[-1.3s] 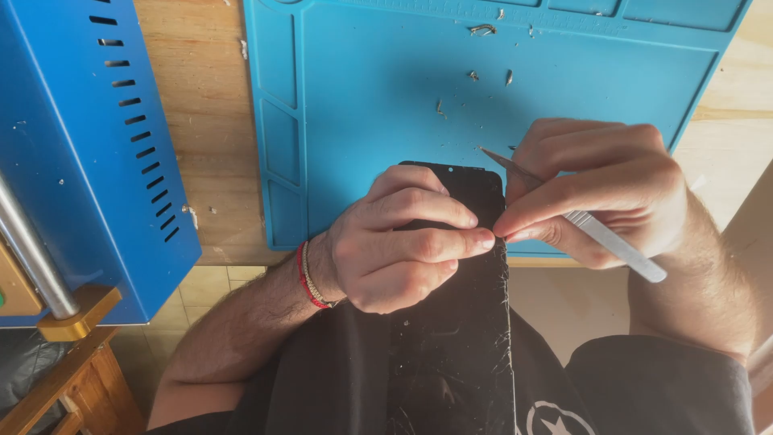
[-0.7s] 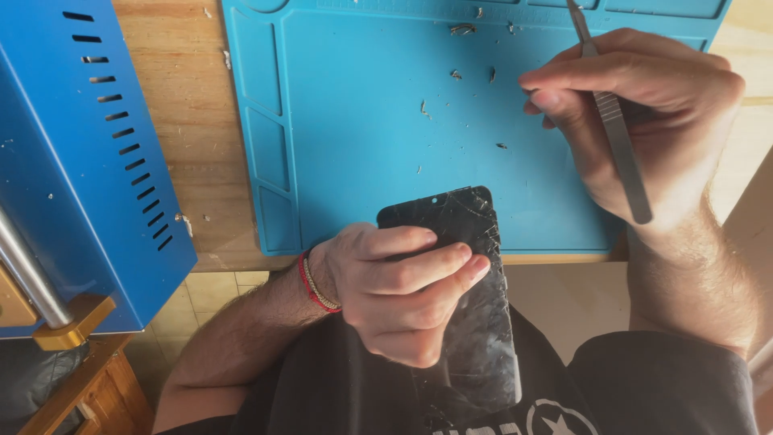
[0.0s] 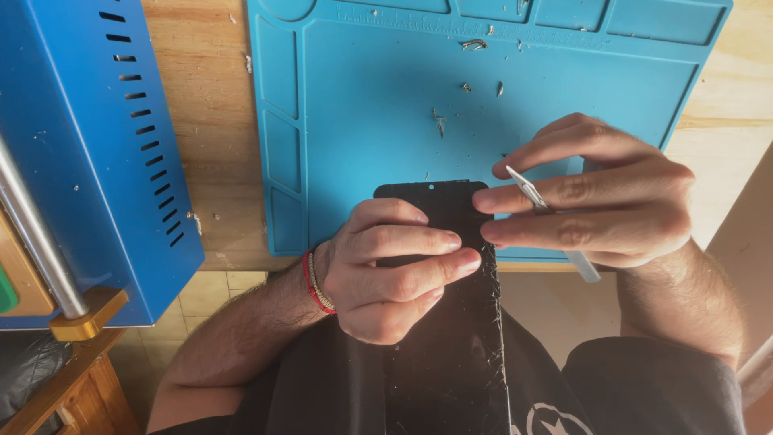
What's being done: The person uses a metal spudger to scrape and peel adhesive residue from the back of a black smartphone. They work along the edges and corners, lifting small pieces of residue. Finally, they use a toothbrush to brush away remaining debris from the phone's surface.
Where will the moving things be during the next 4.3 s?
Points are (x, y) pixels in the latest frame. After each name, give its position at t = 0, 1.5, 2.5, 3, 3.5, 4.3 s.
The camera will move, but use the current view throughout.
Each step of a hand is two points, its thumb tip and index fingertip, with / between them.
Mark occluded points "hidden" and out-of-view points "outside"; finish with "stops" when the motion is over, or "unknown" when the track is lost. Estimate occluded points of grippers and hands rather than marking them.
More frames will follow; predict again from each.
metal scalpel-like spudger: (553, 224) (582, 154) (554, 150) (542, 207) (541, 214) (570, 166)
left hand: (435, 271)/(428, 296) (429, 313)/(436, 320) (446, 249)/(426, 283) (434, 266)/(425, 287) (435, 270)/(425, 292) (439, 275)/(428, 303)
right hand: (501, 231)/(488, 229) (499, 136)/(518, 130) (532, 132)/(513, 129) (529, 203)/(484, 215) (507, 218)/(486, 216) (515, 140)/(511, 146)

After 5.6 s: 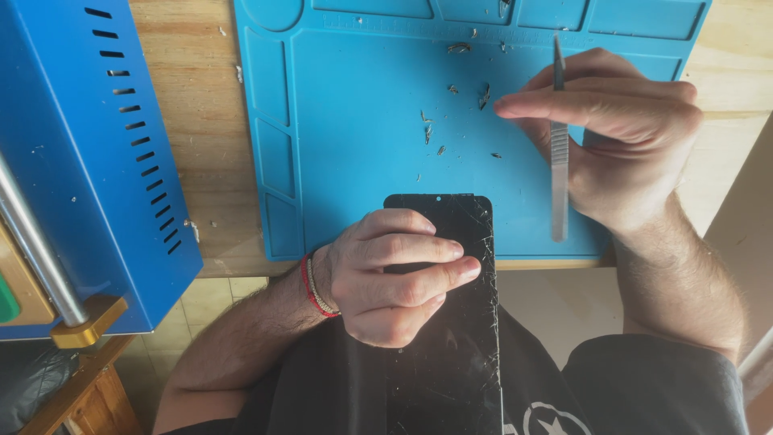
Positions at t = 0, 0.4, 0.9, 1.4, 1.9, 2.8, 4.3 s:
cracked black smartphone screen: (442, 309) (438, 300) (466, 224) (425, 174) (425, 168) (428, 165) (432, 184)
metal scalpel-like spudger: (559, 139) (651, 137) (630, 184) (664, 161) (583, 114) (585, 113) (570, 96)
left hand: (436, 271)/(424, 304) (419, 277)/(418, 299) (424, 241)/(448, 238) (437, 151)/(425, 135) (431, 143)/(413, 128) (431, 137)/(414, 111) (445, 146)/(424, 125)
right hand: (501, 100)/(509, 105) (598, 91)/(566, 138) (506, 202)/(603, 191) (732, 137)/(596, 132) (533, 122)/(518, 106) (515, 112)/(521, 106) (518, 112)/(517, 111)

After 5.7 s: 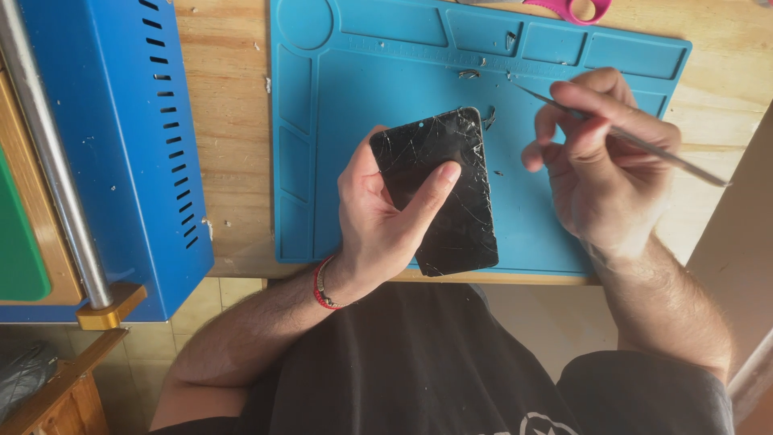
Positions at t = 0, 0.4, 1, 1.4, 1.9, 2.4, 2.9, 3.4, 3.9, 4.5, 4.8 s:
metal scalpel-like spudger: (618, 133) (588, 133) (567, 125) (563, 120) (568, 122) (558, 124) (578, 120) (564, 121) (613, 91) (649, 205) (652, 158)
left hand: (451, 169)/(427, 150) (446, 156)/(426, 145) (448, 154)/(428, 141) (451, 151)/(431, 141) (452, 154)/(429, 146) (450, 154)/(431, 136) (447, 154)/(426, 144) (448, 152)/(428, 134) (447, 154)/(427, 142) (458, 164)/(424, 163) (459, 171)/(435, 157)
right hand: (584, 131)/(561, 92) (528, 132)/(536, 133) (523, 129)/(528, 127) (527, 122)/(531, 120) (524, 124)/(532, 123) (515, 132)/(523, 131) (526, 128)/(535, 127) (517, 131)/(523, 127) (574, 104)/(568, 118) (586, 160)/(566, 160) (627, 111)/(556, 95)

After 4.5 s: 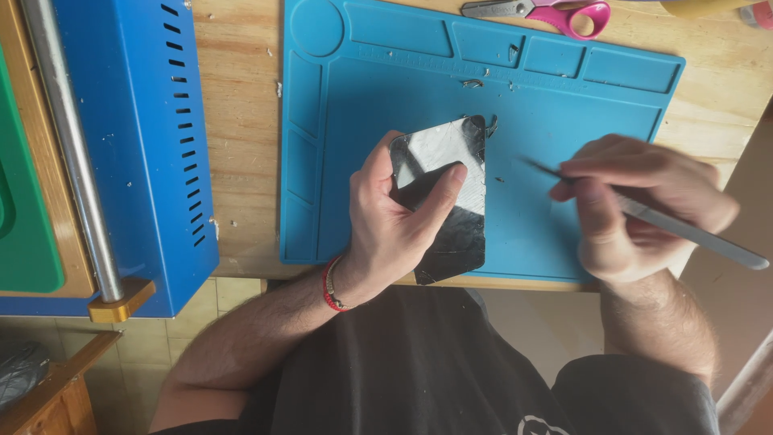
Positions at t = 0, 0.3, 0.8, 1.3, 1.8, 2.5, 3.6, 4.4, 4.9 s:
cracked black smartphone screen: (442, 199) (446, 201) (452, 218) (456, 210) (468, 195) (483, 170) (442, 159) (472, 206) (480, 206)
metal scalpel-like spudger: (644, 213) (647, 168) (649, 117) (578, 143) (588, 133) (613, 121) (563, 157) (578, 187) (567, 181)
left hand: (462, 171)/(429, 169) (463, 177)/(439, 163) (477, 190)/(466, 171) (479, 187)/(456, 185) (476, 189)/(451, 188) (468, 176)/(433, 202) (465, 181)/(439, 152) (477, 211)/(470, 200) (481, 210)/(474, 204)
right hand: (584, 169)/(565, 169) (623, 123)/(556, 107) (615, 95)/(605, 109) (518, 145)/(516, 152) (521, 133)/(523, 138) (586, 102)/(549, 102) (498, 164)/(501, 164) (496, 202)/(514, 188) (499, 196)/(517, 189)

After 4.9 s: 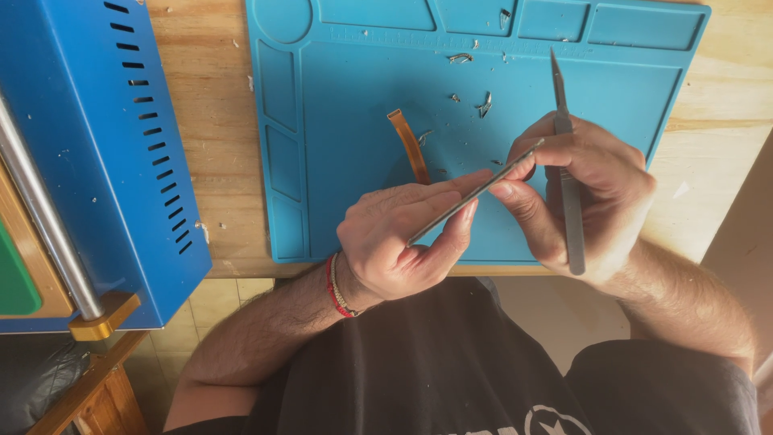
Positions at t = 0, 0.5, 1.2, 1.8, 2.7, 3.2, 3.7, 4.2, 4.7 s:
cracked black smartphone screen: (469, 197) (419, 167) (473, 187) (448, 155) (413, 151) (413, 154) (425, 162) (446, 170) (428, 160)
metal scalpel-like spudger: (566, 163) (576, 140) (573, 164) (553, 151) (580, 114) (587, 97) (590, 120) (582, 162) (647, 138)
left hand: (471, 201)/(461, 195) (451, 188)/(419, 176) (473, 193)/(459, 191) (466, 186)/(418, 210) (441, 177)/(409, 135) (442, 176)/(417, 134) (452, 188)/(430, 162) (470, 196)/(453, 151) (458, 178)/(432, 135)
right hand: (492, 183)/(512, 174) (498, 144)/(513, 143) (497, 168)/(512, 163) (491, 160)/(506, 162) (486, 117)/(517, 117) (522, 83)/(531, 103) (531, 98)/(511, 113) (512, 183)/(513, 168) (617, 100)/(578, 86)

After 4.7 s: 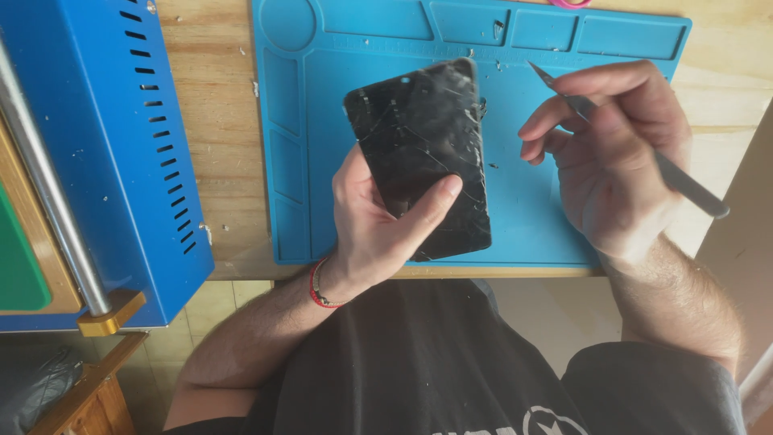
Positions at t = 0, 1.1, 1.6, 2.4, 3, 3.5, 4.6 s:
cracked black smartphone screen: (425, 163) (411, 156) (418, 159) (423, 157) (427, 166) (432, 179) (435, 208)
metal scalpel-like spudger: (630, 141) (552, 151) (541, 150) (529, 136) (548, 133) (583, 121) (568, 181)
left hand: (454, 180)/(429, 140) (431, 148)/(439, 135) (445, 163)/(441, 152) (449, 150)/(447, 143) (455, 158)/(456, 149) (464, 169)/(469, 164) (467, 195)/(477, 196)
right hand: (602, 106)/(565, 94) (522, 143)/(538, 142) (513, 138)/(532, 146) (508, 132)/(525, 134) (522, 123)/(538, 131) (542, 122)/(556, 132) (484, 175)/(482, 167)

